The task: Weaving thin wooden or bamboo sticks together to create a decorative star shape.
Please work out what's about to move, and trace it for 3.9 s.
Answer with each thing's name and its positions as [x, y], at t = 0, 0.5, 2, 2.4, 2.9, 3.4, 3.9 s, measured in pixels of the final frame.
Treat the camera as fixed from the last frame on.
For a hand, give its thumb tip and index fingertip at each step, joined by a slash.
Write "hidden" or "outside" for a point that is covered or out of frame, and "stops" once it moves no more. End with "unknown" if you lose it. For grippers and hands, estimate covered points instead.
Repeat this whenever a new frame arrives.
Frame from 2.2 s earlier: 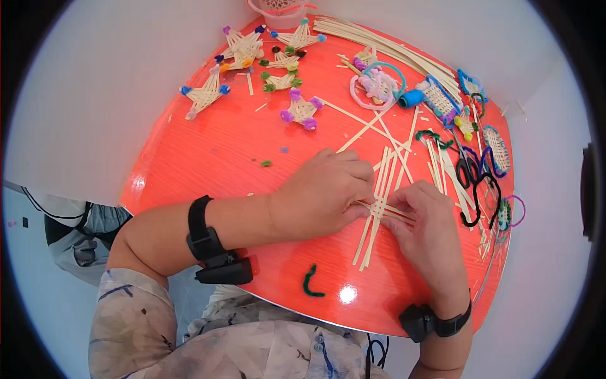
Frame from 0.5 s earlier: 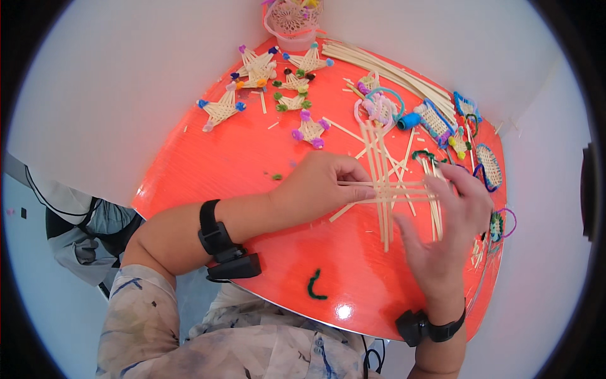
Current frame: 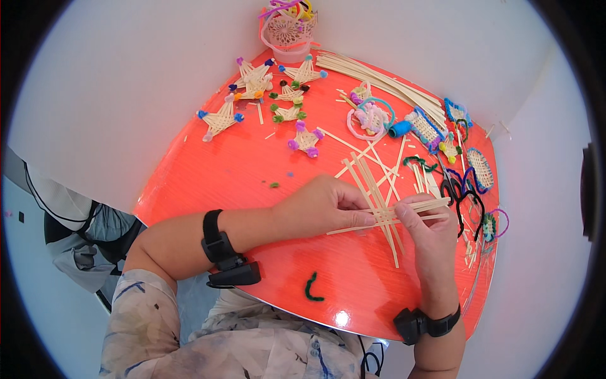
woven bamboo strip lattice: [384, 216] [382, 221] [364, 175] [368, 182] [369, 187] [356, 169] [363, 179]
thin bamboo strip: hidden hidden hidden [422, 193] [411, 167] [416, 171] [414, 174]
left hand: [370, 220]/[366, 222] [374, 224]/[372, 240] [361, 176]/[367, 196] [362, 185]/[372, 203] [363, 191]/[366, 203] [351, 169]/[361, 176] [354, 177]/[362, 177]
right hand: [396, 209]/[396, 205] [394, 205]/[392, 205] [406, 211]/[412, 207] [417, 214]/[420, 210] [412, 199]/[415, 188] [414, 196]/[413, 198] [413, 199]/[415, 190]

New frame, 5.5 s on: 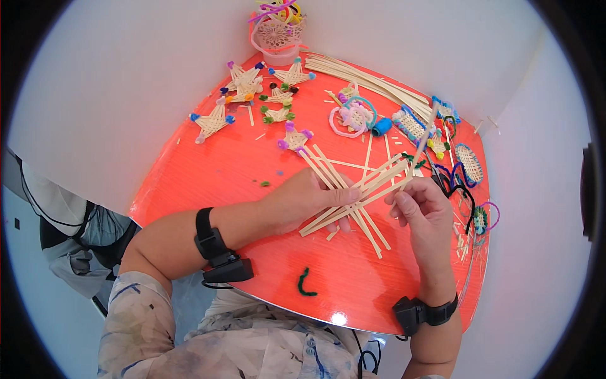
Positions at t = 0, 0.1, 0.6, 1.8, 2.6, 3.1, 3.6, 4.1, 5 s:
woven bamboo strip lattice: [352, 198] [352, 199] [352, 190] [352, 198] [351, 199] [353, 202] [356, 204] [359, 205] [365, 217]
thin bamboo strip: [417, 161] [417, 163] [420, 170] [402, 173] [384, 178] [362, 181] [360, 189] [361, 189] hidden
left hand: [360, 191]/[360, 203] [360, 190]/[359, 204] [357, 185]/[355, 196] [357, 193]/[360, 204] [359, 195]/[361, 206] [357, 207]/[357, 207] [357, 209]/[356, 207] [360, 206]/[360, 208] [342, 190]/[345, 170]
right hand: [397, 196]/[397, 188] [399, 194]/[399, 187] [409, 193]/[410, 190] [394, 196]/[394, 195] [390, 200]/[388, 201] [379, 208]/[380, 210] [372, 216]/[375, 217] [371, 214]/[370, 214] [382, 220]/[382, 222]

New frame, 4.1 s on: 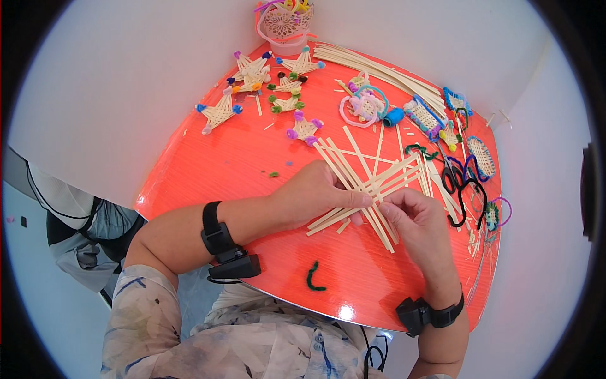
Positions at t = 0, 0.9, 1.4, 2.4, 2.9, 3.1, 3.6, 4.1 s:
woven bamboo strip lattice: [369, 197] [375, 209] [372, 215] stops
left hand: [371, 198]/[370, 200] [351, 181]/[355, 160] [349, 220]/[366, 197] [351, 221]/[363, 207] [353, 222]/[364, 209] [353, 222]/[363, 209] stops
right hand: [382, 206]/[381, 206] [393, 212]/[393, 215] [388, 226]/[399, 215] [382, 232]/[394, 222] [382, 231]/[394, 222] [382, 231]/[393, 223] [382, 230]/[393, 222] [387, 231]/[392, 216]

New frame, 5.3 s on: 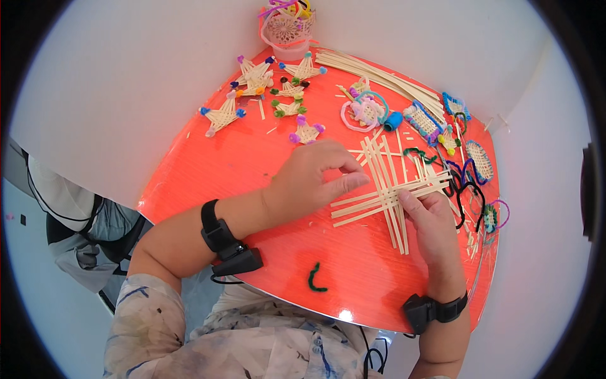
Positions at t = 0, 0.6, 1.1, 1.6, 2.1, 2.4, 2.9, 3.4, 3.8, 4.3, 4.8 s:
woven bamboo strip lattice: [389, 197] [377, 206] [376, 204] [378, 203] [378, 202] [375, 203] stops
left hand: [361, 186]/[357, 181] [366, 213]/[364, 214] [370, 207]/[370, 212] [370, 203]/[372, 207] [371, 199]/[371, 207] [372, 209]/[374, 208] [370, 206]/[373, 207] [371, 205]/[372, 206] [371, 206]/[373, 206] [373, 205]/[374, 201] [372, 201]/[376, 194]
right hand: [402, 191]/[391, 190] [388, 198]/[384, 198] [388, 197]/[384, 197] [390, 194]/[387, 200] [391, 194]/[387, 202] [393, 194]/[386, 200] [389, 197]/[383, 204] stops

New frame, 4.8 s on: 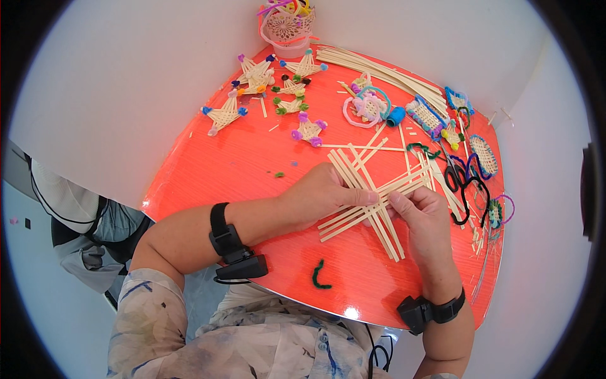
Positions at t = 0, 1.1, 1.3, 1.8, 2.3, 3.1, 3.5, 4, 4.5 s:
woven bamboo strip lattice: [376, 200] [376, 200] [376, 200] [376, 200] [373, 199] [348, 145] [351, 151] [358, 160] [363, 172]

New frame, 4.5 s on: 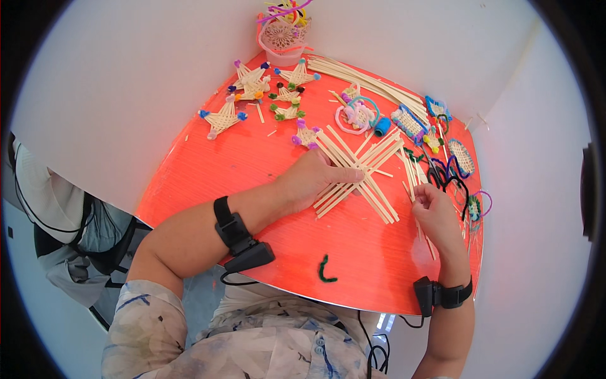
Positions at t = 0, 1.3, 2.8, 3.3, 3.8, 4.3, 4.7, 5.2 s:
woven bamboo strip lattice: [358, 173] [364, 180] [346, 216] [350, 216] [354, 222] [349, 224] stops
thin bamboo strip: [414, 194] [397, 175] [350, 224] [412, 152] [382, 161] [367, 177] [376, 163] [377, 168]
left hand: [360, 173]/[362, 172] [361, 163]/[366, 166] [349, 204]/[342, 200] [356, 206]/[349, 206] [359, 217]/[349, 214] [356, 217]/[343, 213] [357, 212]/[344, 210] [354, 212]/[342, 210]
right hand: [415, 203]/[415, 195] [372, 196]/[379, 201] [363, 223]/[371, 216] [397, 184]/[390, 188] [387, 194]/[390, 183] [382, 201]/[386, 194] stops

